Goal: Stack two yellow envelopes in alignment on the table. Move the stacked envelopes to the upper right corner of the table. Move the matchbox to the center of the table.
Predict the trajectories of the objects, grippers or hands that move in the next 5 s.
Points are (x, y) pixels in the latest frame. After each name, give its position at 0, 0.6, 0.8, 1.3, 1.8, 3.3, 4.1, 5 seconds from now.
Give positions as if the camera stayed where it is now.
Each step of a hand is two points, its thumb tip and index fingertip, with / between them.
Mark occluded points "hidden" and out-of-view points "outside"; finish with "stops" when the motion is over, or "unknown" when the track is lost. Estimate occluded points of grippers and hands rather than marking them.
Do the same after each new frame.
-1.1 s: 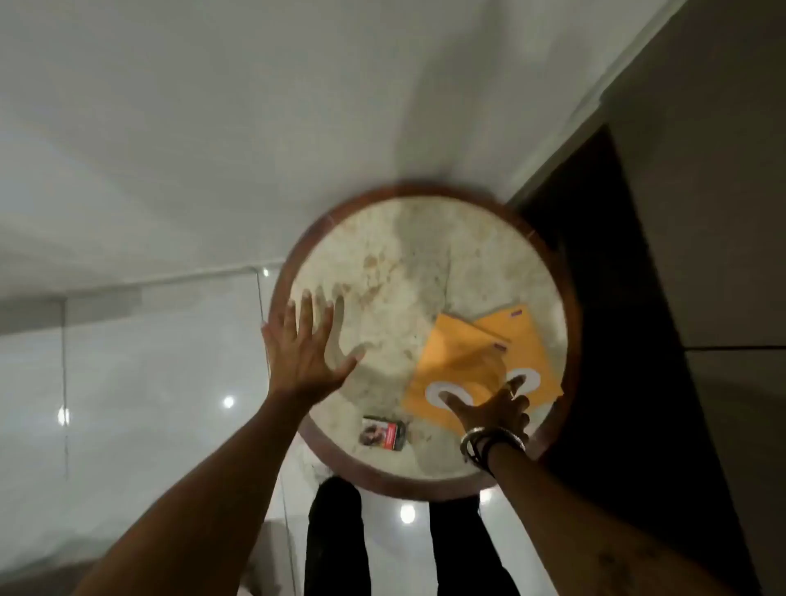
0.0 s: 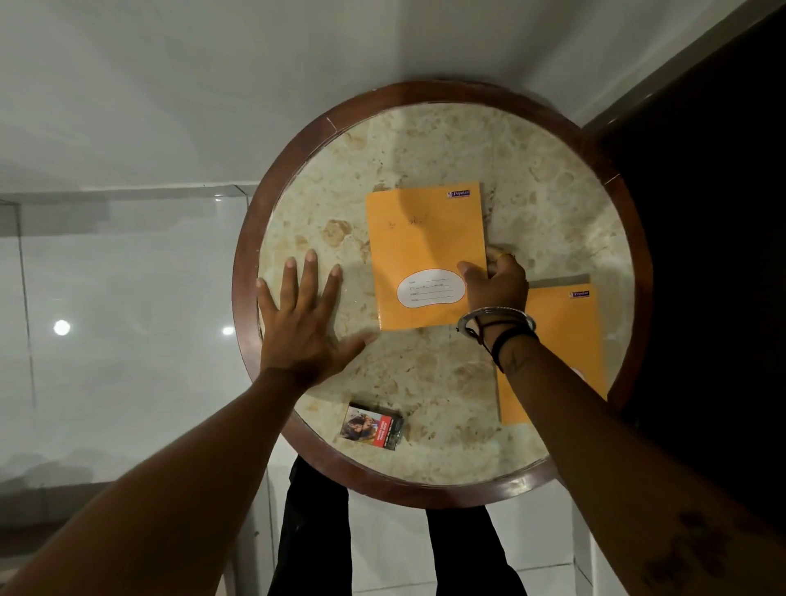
yellow envelope with white label: (556, 347) (556, 347) (557, 357) (583, 298) (432, 255) (475, 231) (537, 204) (536, 204)
small red and black matchbox: (372, 426) (372, 426) (372, 426) (372, 426) (372, 426) (372, 426) hidden (385, 415)
left hand: (371, 332)/(333, 267) (369, 333)/(329, 267) (370, 334)/(331, 267) (369, 334)/(329, 267) (367, 332)/(328, 267) (446, 235)/(430, 250) (512, 188)/(489, 216) (370, 310)/(319, 253)
right hand: (463, 263)/(482, 255) (550, 334)/(618, 347) (546, 349)/(620, 359) (626, 290)/(639, 293) (477, 232)/(482, 230) (512, 235)/(527, 216) (572, 194)/(585, 198) (390, 428)/(409, 399)

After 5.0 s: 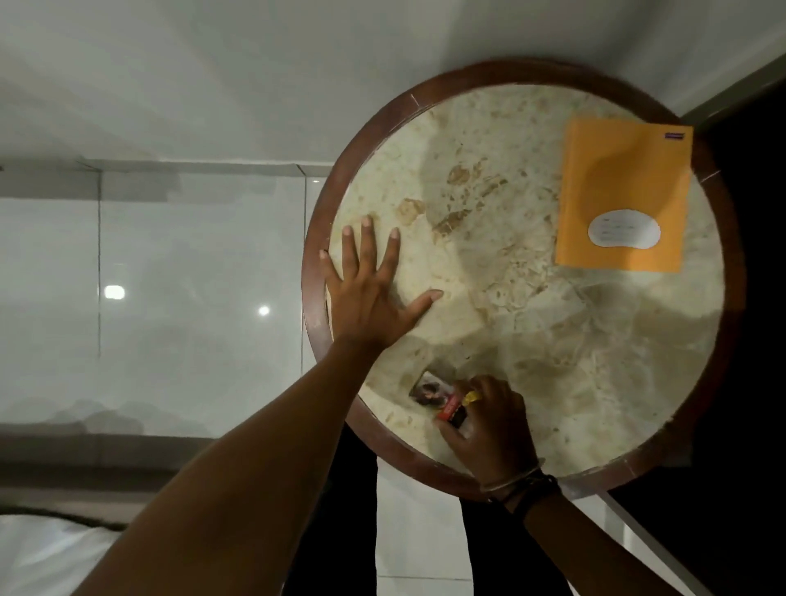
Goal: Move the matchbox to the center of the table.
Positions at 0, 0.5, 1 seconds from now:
small red and black matchbox: (440, 398) (500, 150) (500, 150)
right hand: (445, 411)/(466, 385) (479, 160)/(514, 166) (472, 157)/(522, 160)

